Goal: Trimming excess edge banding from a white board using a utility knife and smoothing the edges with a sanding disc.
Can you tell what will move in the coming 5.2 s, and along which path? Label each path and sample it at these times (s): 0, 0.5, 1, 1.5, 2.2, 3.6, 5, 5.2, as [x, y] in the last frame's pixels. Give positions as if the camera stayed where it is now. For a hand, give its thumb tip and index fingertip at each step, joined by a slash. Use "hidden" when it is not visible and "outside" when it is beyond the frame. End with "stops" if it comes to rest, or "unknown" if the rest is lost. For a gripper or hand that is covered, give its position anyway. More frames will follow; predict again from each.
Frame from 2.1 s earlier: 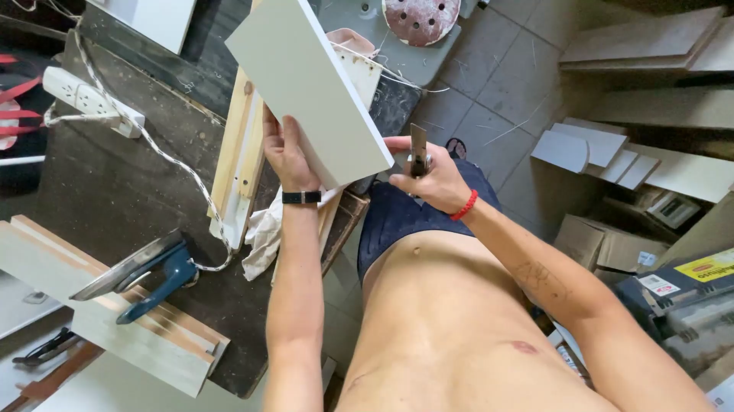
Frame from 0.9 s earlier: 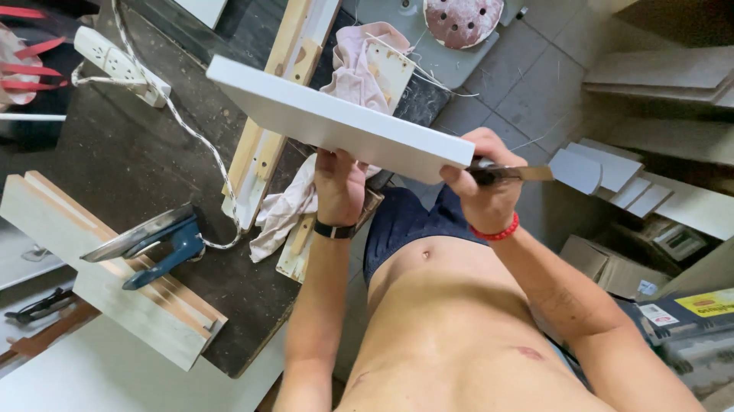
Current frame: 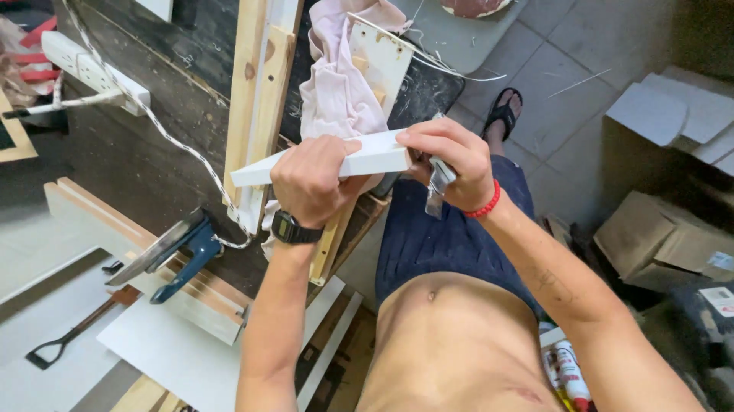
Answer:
white laminated board: [338, 158] [378, 132] [371, 130] [373, 126] [374, 128] [370, 133] [369, 142] [370, 144]
metal utility knife: [439, 174] [458, 124] [440, 122] [440, 111] [439, 121] [444, 123] [442, 136] [443, 139]
left hand: [378, 153]/[356, 151] [379, 150]/[361, 146] [380, 145]/[364, 146] [384, 147]/[363, 140] [367, 137]/[361, 146] [363, 139]/[363, 154] [362, 147]/[364, 161] [363, 147]/[364, 161]
right hand: [403, 165]/[400, 141] [458, 152]/[428, 120] [440, 155]/[417, 130] [432, 147]/[418, 139] [433, 154]/[418, 142] [437, 157]/[423, 147] [431, 174]/[425, 159] [428, 176]/[424, 160]

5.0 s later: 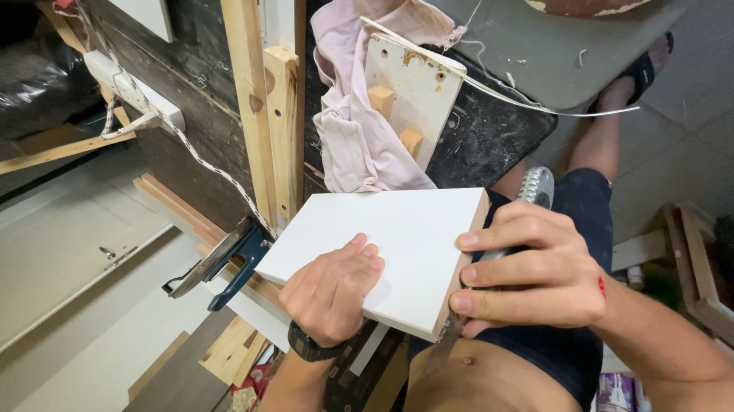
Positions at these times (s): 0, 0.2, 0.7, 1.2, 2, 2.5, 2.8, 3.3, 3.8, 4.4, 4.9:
white laminated board: [378, 252] [380, 253] [380, 250] [380, 242] [378, 243] [376, 246] [368, 259] [343, 271] [372, 252] [365, 258] [370, 166]
metal utility knife: [491, 259] [493, 261] [486, 266] [491, 263] [488, 261] [483, 265] [539, 308] [539, 286] [532, 267] [505, 271] [475, 64]
left hand: [372, 250]/[375, 266] [373, 249]/[375, 266] [375, 245]/[374, 263] [376, 239]/[372, 256] [374, 240]/[372, 260] [380, 242]/[375, 263] [395, 276]/[376, 259] [386, 264]/[367, 272] [410, 308]/[376, 293] [378, 323]/[375, 268] [372, 213]/[339, 159]
right hand: [462, 326]/[456, 298] [459, 326]/[456, 298] [452, 312]/[450, 281] [482, 317]/[465, 288] [461, 313]/[456, 288] [467, 297]/[455, 258] [461, 331]/[469, 281] [480, 247]/[484, 246] [469, 238]/[498, 195] [443, 261]/[455, 188] [421, 69]/[438, 76]

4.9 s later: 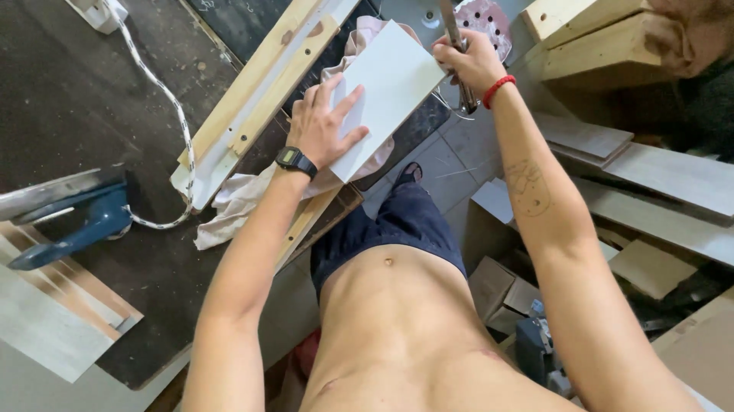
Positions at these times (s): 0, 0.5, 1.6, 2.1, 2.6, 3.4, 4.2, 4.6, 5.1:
white laminated board: [376, 97] [380, 93] [371, 130] [370, 136] [371, 137] [370, 139] [370, 143] stops
metal utility knife: [459, 51] [475, 156] [416, 199] [415, 199] [417, 198] [420, 197] [434, 192] [438, 192] [420, 197]
left hand: [369, 128]/[359, 85] [383, 123]/[374, 79] [372, 113]/[345, 78] [371, 115]/[344, 82] stops
right hand: [435, 48]/[437, 56] [470, 160]/[477, 153] [402, 196]/[402, 189] [402, 195]/[403, 188] [403, 195]/[403, 189] [408, 196]/[405, 190] [421, 185]/[404, 183] [422, 182]/[419, 184] [405, 192]/[406, 187]

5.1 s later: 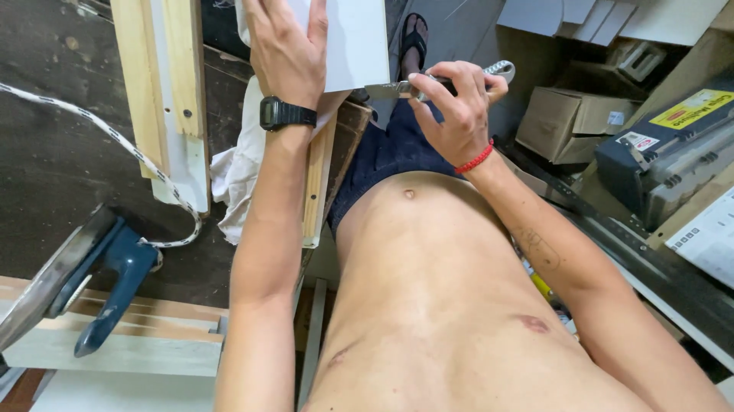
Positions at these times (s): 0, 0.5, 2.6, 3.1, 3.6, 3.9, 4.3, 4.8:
white laminated board: [341, 39] [341, 39] outside outside outside outside outside outside
metal utility knife: [439, 82] [442, 82] hidden [511, 0] [451, 70] [444, 78] [444, 74] [443, 81]
right hand: [416, 85]/[414, 79] [417, 87]/[414, 79] outside [519, 4]/outside [426, 82]/[423, 67] [416, 86]/[413, 74] [418, 79]/[411, 68] [416, 87]/[410, 76]

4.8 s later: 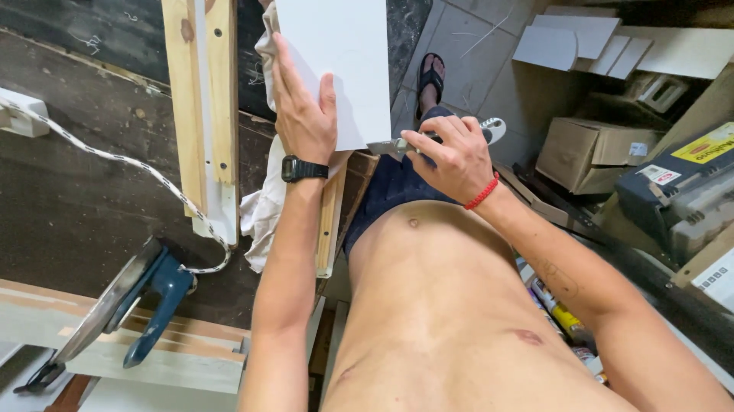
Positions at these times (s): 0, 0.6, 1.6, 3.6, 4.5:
white laminated board: [337, 64] [338, 68] [336, 67] [333, 33] [339, 32]
metal utility knife: [436, 138] [438, 136] [440, 131] outside outside
left hand: [327, 74]/[275, 43] [328, 76]/[277, 45] [327, 74]/[275, 45] [326, 71]/[274, 38] [327, 64]/[284, 30]
right hand: [413, 143]/[407, 136] [415, 140]/[409, 131] [415, 135]/[410, 127] outside outside

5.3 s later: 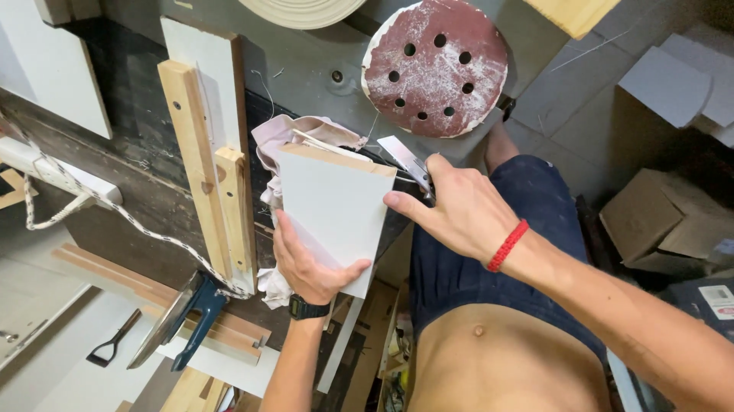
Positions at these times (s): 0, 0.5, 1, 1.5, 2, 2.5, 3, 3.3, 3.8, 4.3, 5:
metal utility knife: [422, 179] [414, 172] [412, 176] [412, 178] [410, 178] [409, 177] [408, 177] [408, 178] [407, 178] [406, 178] [420, 178]
left hand: [371, 271]/[278, 216] [368, 272]/[279, 219] [367, 270]/[280, 218] [366, 273]/[280, 220] [367, 259]/[278, 214] stops
right hand: [390, 195]/[432, 195] [391, 185]/[431, 200] [389, 184]/[429, 203] [392, 183]/[434, 207] [386, 191]/[443, 203] [385, 191]/[441, 203] [385, 190]/[441, 203] [384, 190]/[441, 208] [385, 189]/[440, 207] [385, 190]/[442, 208] [399, 192]/[449, 202]

